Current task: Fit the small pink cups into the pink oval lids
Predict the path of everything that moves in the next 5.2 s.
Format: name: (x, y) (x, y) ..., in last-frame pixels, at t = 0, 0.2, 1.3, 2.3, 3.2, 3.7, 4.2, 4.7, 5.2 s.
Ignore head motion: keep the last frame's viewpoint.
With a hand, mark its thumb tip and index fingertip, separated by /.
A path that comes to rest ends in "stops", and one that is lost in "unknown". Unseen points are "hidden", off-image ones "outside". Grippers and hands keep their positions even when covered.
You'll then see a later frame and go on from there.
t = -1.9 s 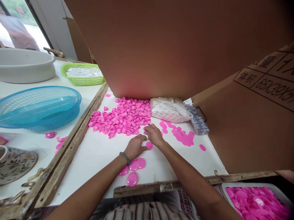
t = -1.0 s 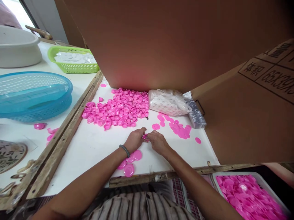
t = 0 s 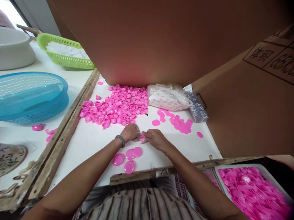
pink oval lid: (156, 123) (156, 123) (156, 123) (140, 137) (140, 138) (142, 151) (141, 158) stops
pink oval lid: hidden hidden hidden (156, 127) (156, 127) (156, 126) (152, 129) (148, 133) (148, 137)
left hand: (145, 138)/(139, 132) (143, 137)/(140, 132) (139, 144)/(138, 135) (142, 138)/(141, 131) (142, 137)/(138, 132) (144, 152)/(142, 149) (137, 140)/(133, 140) (149, 136)/(148, 133) (151, 139)/(148, 135)
right hand: (143, 137)/(143, 141) (141, 137)/(141, 140) (144, 114)/(141, 114) (146, 137)/(142, 139) (140, 137)/(140, 139) (154, 131)/(153, 130) unknown

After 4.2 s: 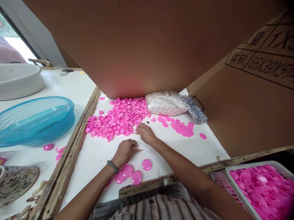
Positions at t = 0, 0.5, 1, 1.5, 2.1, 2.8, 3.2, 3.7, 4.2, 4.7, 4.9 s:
pink oval lid: (155, 136) (151, 140) (152, 144) (147, 147) (140, 163) stops
pink oval lid: hidden hidden hidden hidden hidden (159, 131) (148, 134) (147, 141) (146, 146) stops
small pink cup: hidden hidden hidden hidden (154, 119) (155, 124) (156, 128) (153, 133) (149, 142) (146, 144) hidden
left hand: (142, 148)/(138, 148) (152, 143)/(152, 140) (154, 146)/(151, 142) (149, 148)/(144, 144) (149, 149)/(151, 144) (160, 132)/(160, 131) (151, 137)/(149, 130) (149, 141)/(147, 138) (149, 148)/(144, 142) (147, 148)/(146, 141) (149, 148)/(146, 145)

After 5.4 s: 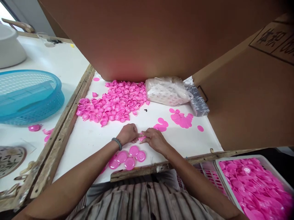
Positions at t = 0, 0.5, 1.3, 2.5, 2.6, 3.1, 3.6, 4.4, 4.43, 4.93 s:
pink oval lid: (142, 138) (139, 148) stops
pink oval lid: hidden (157, 129) (139, 130) (139, 132) (137, 131) (135, 131) (136, 136) (127, 147) stops
small pink cup: hidden hidden (142, 122) (143, 127) (139, 129) (136, 129) hidden hidden hidden hidden
left hand: (143, 137)/(136, 133) (141, 144)/(140, 144) (138, 133)/(138, 125) (138, 129)/(138, 126) (138, 133)/(138, 125) (138, 133)/(139, 127) (136, 134)/(133, 129) (141, 134)/(139, 129) (141, 134)/(140, 128) (144, 128)/(142, 120)
right hand: (140, 139)/(140, 138) (160, 122)/(159, 124) (142, 123)/(141, 126) (144, 129)/(140, 132) (143, 130)/(139, 134) (140, 131)/(136, 133) (137, 136)/(133, 135) (153, 124)/(149, 121) (158, 120)/(154, 118) (170, 112)/(169, 111)

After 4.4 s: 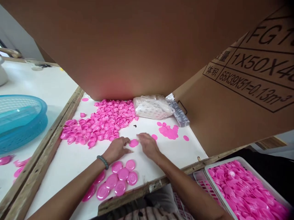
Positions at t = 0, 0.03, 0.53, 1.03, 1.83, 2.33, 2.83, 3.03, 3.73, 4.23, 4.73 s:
pink oval lid: hidden hidden hidden (128, 138) (129, 145) (128, 144) (125, 145) (131, 147) (128, 153) stops
left hand: (131, 150)/(130, 145) (132, 150)/(130, 143) (135, 144)/(132, 135) (127, 137)/(129, 138) (128, 148)/(129, 143) (128, 147)/(127, 138) (127, 148)/(126, 137) (130, 149)/(127, 142) (133, 149)/(126, 149) (138, 142)/(137, 139) (133, 143)/(133, 138)
right hand: (143, 138)/(139, 136) (147, 134)/(144, 132) (157, 125)/(157, 125) (152, 129)/(151, 133) (150, 129)/(148, 129) (133, 144)/(126, 139) (132, 146)/(124, 140) (132, 144)/(129, 140) (130, 152)/(128, 151) (152, 127)/(151, 130) (159, 125)/(158, 127)

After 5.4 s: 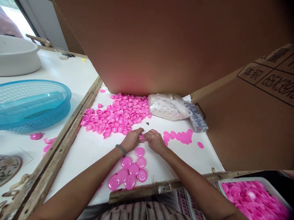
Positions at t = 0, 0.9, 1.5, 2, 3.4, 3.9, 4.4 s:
pink oval lid: (142, 137) (142, 142) (138, 154) hidden hidden hidden hidden
left hand: (144, 140)/(144, 133) (142, 144)/(141, 140) (140, 152)/(136, 155) (146, 142)/(141, 144) unknown
right hand: (147, 138)/(143, 141) (145, 141)/(143, 138) (129, 134)/(128, 134) (151, 131)/(151, 134) (155, 141)/(155, 140) (159, 142)/(158, 144) (162, 144)/(162, 147)

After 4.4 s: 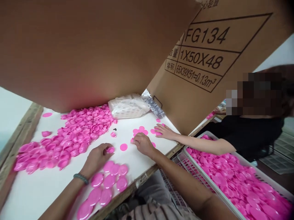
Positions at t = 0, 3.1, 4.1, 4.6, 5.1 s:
pink oval lid: (124, 147) (124, 147) (105, 149) hidden hidden
small pink cup: (110, 150) (112, 148) (101, 148) hidden hidden
left hand: (113, 151)/(112, 148) (115, 150)/(112, 146) (106, 151)/(101, 150) (106, 150)/(104, 141) (125, 149)/(123, 145)
right hand: (132, 142)/(132, 145) (161, 123)/(165, 124) (107, 145)/(106, 150) (116, 135)/(114, 137) (128, 144)/(126, 149)

